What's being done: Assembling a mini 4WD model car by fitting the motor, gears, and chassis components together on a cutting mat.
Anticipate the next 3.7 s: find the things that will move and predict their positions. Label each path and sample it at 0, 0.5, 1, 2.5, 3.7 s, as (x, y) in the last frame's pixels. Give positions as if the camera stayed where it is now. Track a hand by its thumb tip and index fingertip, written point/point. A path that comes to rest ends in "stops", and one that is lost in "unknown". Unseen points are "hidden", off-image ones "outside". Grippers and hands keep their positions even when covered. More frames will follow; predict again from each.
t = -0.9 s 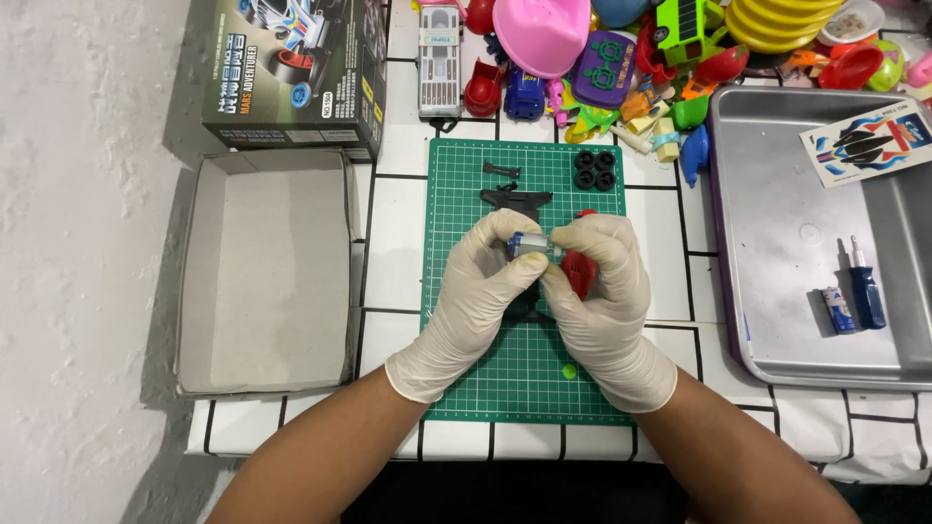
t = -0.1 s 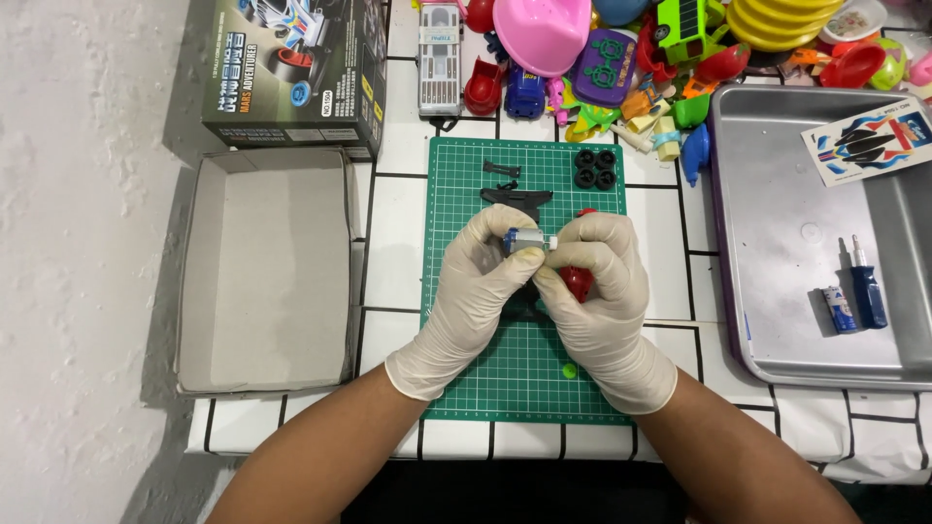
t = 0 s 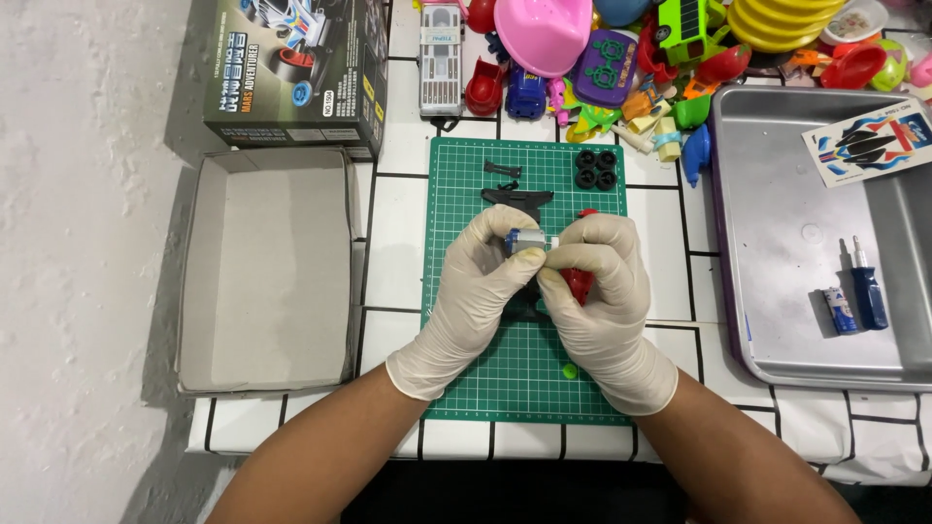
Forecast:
right hand: (535, 259)/(547, 259) (560, 247)/(559, 232) (556, 263)/(547, 260) (569, 259)/(560, 238) (566, 258)/(558, 251)

